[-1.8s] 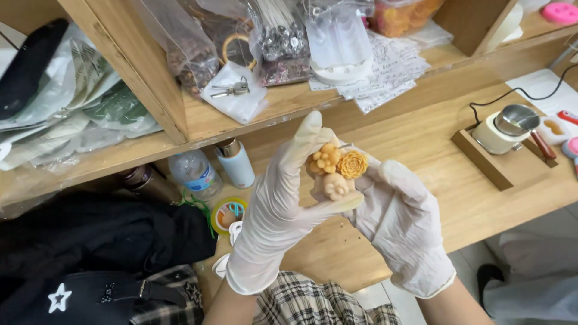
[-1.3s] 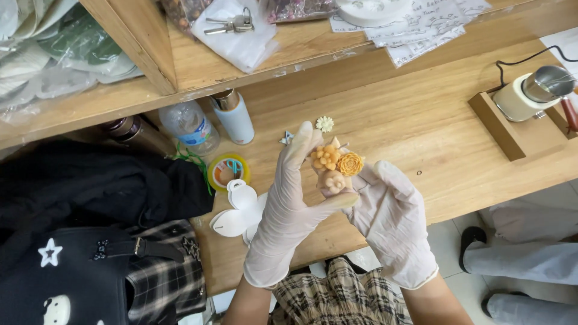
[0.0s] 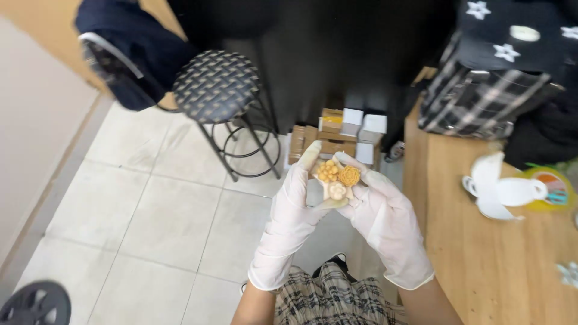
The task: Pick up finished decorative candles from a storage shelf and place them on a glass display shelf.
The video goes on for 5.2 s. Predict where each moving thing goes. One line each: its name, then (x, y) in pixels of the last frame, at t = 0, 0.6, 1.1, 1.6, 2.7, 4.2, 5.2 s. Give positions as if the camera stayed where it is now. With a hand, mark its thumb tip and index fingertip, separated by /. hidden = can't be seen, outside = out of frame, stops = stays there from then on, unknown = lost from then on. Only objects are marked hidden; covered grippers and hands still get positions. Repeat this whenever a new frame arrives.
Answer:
star-shaped candle with orange flowers: (337, 181) (78, 249) outside outside outside hidden hidden
left hand: (344, 205)/(316, 147) (107, 255)/(64, 244) outside outside outside unknown
right hand: (371, 174)/(339, 160) (92, 219)/(72, 236) outside outside outside unknown

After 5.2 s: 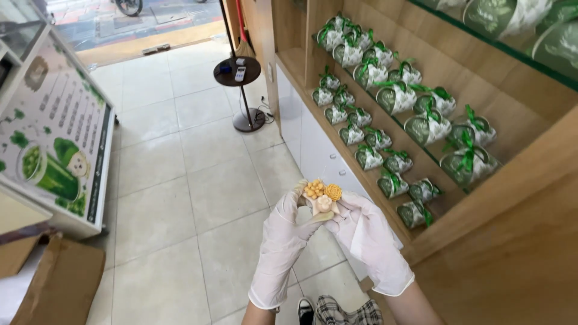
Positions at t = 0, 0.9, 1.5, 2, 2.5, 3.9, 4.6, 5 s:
star-shaped candle with orange flowers: (322, 198) (351, 45) outside outside outside hidden hidden hidden
left hand: (330, 218)/(304, 182) (343, 63)/(344, 19) outside outside outside (203, 246)/(213, 244) outside outside
right hand: (351, 197)/(343, 201) (369, 58)/(359, 49) outside outside outside (291, 228)/(314, 218) outside outside

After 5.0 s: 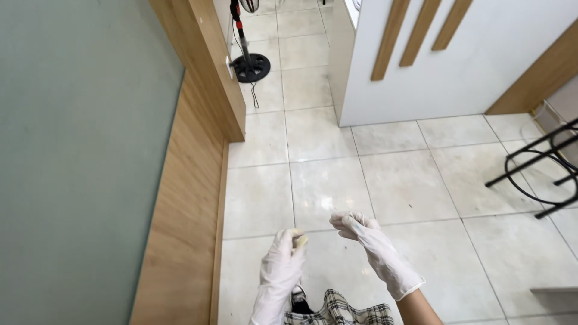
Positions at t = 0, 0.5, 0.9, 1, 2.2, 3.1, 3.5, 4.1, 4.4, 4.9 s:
left hand: (304, 243)/(300, 235) (287, 135)/(284, 131) (287, 69)/(284, 67) (286, 61)/(283, 59) outside outside outside outside outside outside
right hand: (346, 215)/(335, 220) (319, 112)/(311, 120) (316, 47)/(311, 57) (315, 40)/(310, 50) outside outside outside outside outside outside

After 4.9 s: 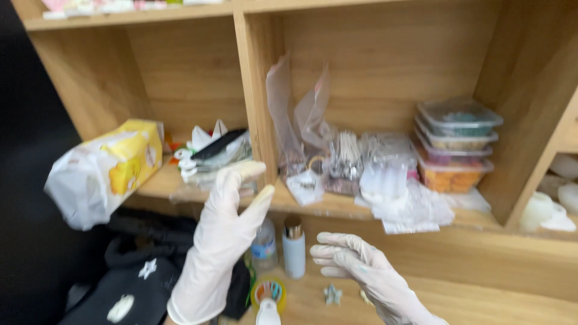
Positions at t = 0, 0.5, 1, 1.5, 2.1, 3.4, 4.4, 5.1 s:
pink, white and green flower candle: hidden (359, 0) hidden hidden (315, 117) outside hidden hidden
left hand: (269, 194)/(260, 167) outside outside outside (336, 129)/(293, 91) outside unknown
right hand: (338, 254)/(323, 240) (414, 127)/(382, 114) (436, 56)/(402, 56) (456, 60)/(421, 60) (372, 112)/(320, 107) outside unknown

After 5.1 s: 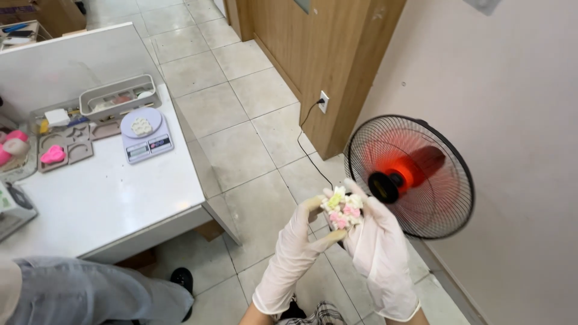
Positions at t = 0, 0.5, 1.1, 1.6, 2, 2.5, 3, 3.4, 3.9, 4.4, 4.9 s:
pink, white and green flower candle: (342, 209) (307, 73) (254, 17) outside outside outside outside outside outside outside outside
left hand: (344, 236)/(321, 199) (312, 103)/(290, 79) (263, 41)/(243, 26) (217, 2)/outside outside outside outside outside outside outside outside
right hand: (372, 200)/(344, 183) (330, 65)/(308, 65) (268, 5)/(252, 10) outside outside outside outside outside outside outside outside

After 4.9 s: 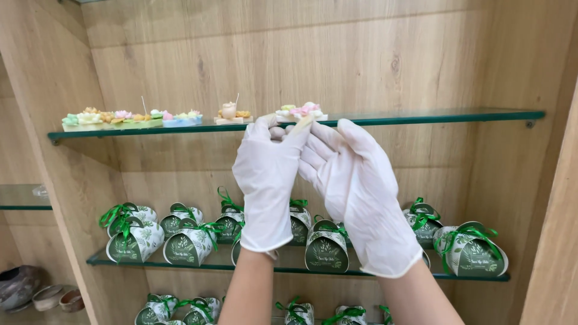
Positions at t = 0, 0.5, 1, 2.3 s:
pink, white and green flower candle: (301, 114) (286, 111) (288, 135) hidden
left hand: (309, 123)/(285, 121) (295, 116)/(267, 124) (302, 239)/(285, 220) unknown
right hand: (344, 119)/(296, 115) (329, 139)/(292, 135) (354, 222)/(316, 220) unknown

